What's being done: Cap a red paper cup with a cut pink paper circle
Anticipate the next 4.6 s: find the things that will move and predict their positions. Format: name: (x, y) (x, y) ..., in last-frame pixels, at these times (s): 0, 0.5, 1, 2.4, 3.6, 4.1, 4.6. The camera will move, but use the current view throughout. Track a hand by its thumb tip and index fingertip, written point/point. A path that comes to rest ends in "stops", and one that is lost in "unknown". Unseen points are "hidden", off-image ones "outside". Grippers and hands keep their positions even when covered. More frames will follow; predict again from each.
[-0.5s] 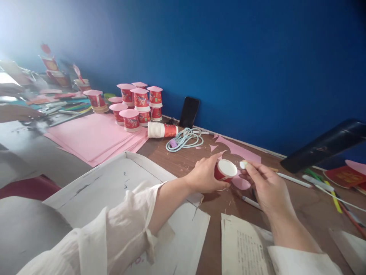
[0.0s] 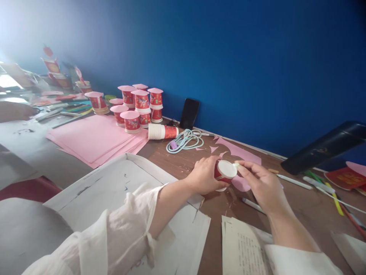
left hand: (230, 186)/(222, 159) (233, 192)/(217, 158) (227, 186)/(218, 168) (227, 186)/(224, 170) (233, 192)/(220, 164) stops
right hand: (238, 165)/(236, 163) (243, 165)/(239, 164) (233, 166)/(232, 166) (235, 168)/(233, 169) (246, 169)/(238, 172) unknown

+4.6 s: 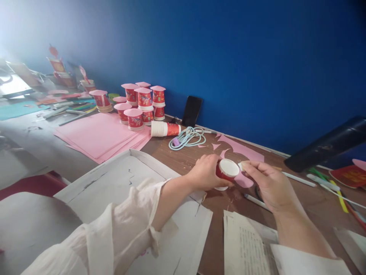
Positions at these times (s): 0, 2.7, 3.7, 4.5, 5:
red paper cup: (227, 173) (228, 172) (229, 173) (223, 173) (228, 181)
purple glue stick tube: (282, 182) (282, 182) (282, 182) (282, 182) (272, 183)
white piece of glue: (241, 166) (235, 161) hidden (243, 164) (234, 159)
left hand: (234, 187)/(223, 162) (231, 183)/(231, 165) (233, 185)/(226, 150) (246, 173)/(241, 160) (233, 163)/(232, 155)
right hand: (244, 163)/(240, 164) (238, 161)/(235, 155) unknown

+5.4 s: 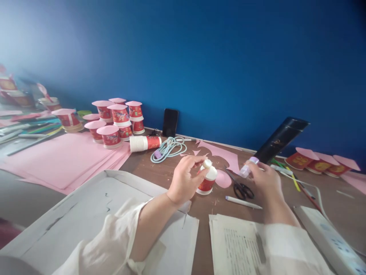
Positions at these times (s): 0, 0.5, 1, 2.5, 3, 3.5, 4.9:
purple glue stick tube: (249, 167) (229, 166) (223, 169) (243, 164) (245, 166) hidden (252, 168)
white piece of glue: (207, 163) (207, 166) (208, 169) (240, 155) (241, 162) (241, 163) (245, 167)
left hand: (206, 169)/(207, 161) (210, 171)/(207, 162) (217, 175)/(211, 165) (244, 161)/(241, 154) (239, 164)/(237, 164) (244, 164)/(238, 166) (241, 167)/(241, 176)
right hand: (246, 161)/(247, 165) (233, 162)/(233, 164) (227, 168)/(227, 167) (247, 162)/(248, 163) (250, 161)/(252, 164) unknown

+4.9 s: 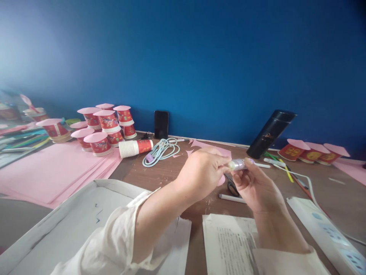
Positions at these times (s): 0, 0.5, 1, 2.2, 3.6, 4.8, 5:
white piece of glue: (232, 164) (235, 161) (234, 164) (236, 166) (236, 164) (236, 160) (238, 157)
left hand: (228, 165)/(229, 174) (235, 163)/(235, 158) (233, 164)/(235, 166) (238, 167)/(237, 171) (236, 166)/(235, 169) (234, 160)/(237, 165) (237, 161)/(242, 152)
right hand: (245, 160)/(243, 162) (244, 158)/(245, 160) (240, 159)/(242, 160) (241, 159)/(241, 160) (238, 158)/(239, 159) (241, 162)/(235, 173) (247, 159)/(238, 167)

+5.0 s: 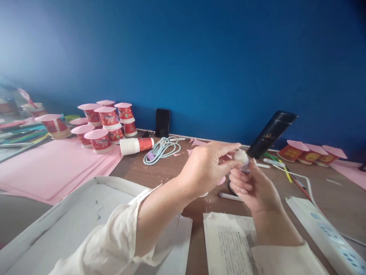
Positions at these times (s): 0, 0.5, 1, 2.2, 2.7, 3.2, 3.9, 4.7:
red paper cup: (204, 193) (204, 193) (204, 193) (204, 193) (204, 193) (204, 193) (196, 184) (199, 194)
purple glue stick tube: (244, 164) (248, 164) (247, 162) (250, 162) (236, 168) (223, 176) (212, 185) (231, 176)
white piece of glue: (241, 157) (247, 154) (247, 153) (249, 153) (232, 162) (208, 179) (194, 191) (211, 177)
left hand: (240, 161)/(245, 151) (218, 157)/(230, 149) (189, 174)/(203, 168) (196, 168)/(197, 177) (194, 174)/(197, 175) unknown
right hand: (249, 159)/(240, 166) (255, 156)/(242, 161) (251, 157)/(244, 164) (255, 157)/(247, 163) (241, 162)/(232, 164) (222, 174)/(218, 175) (204, 189)/(206, 182) (228, 175)/(226, 175)

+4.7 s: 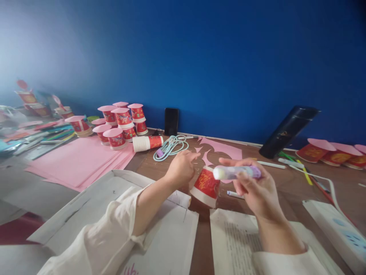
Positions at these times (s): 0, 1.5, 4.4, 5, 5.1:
red paper cup: (206, 187) (206, 187) (206, 187) (206, 196) (207, 196)
pink paper circle: (226, 180) (226, 180) (229, 166) (239, 165) (240, 165)
purple glue stick tube: (238, 173) (281, 165) stops
white piece of glue: (218, 173) (292, 162) (288, 161) stops
right hand: (235, 171)/(234, 172) (272, 164)/(275, 161) (234, 167)/(234, 167) (238, 164)/(244, 167) (239, 164)/(245, 167)

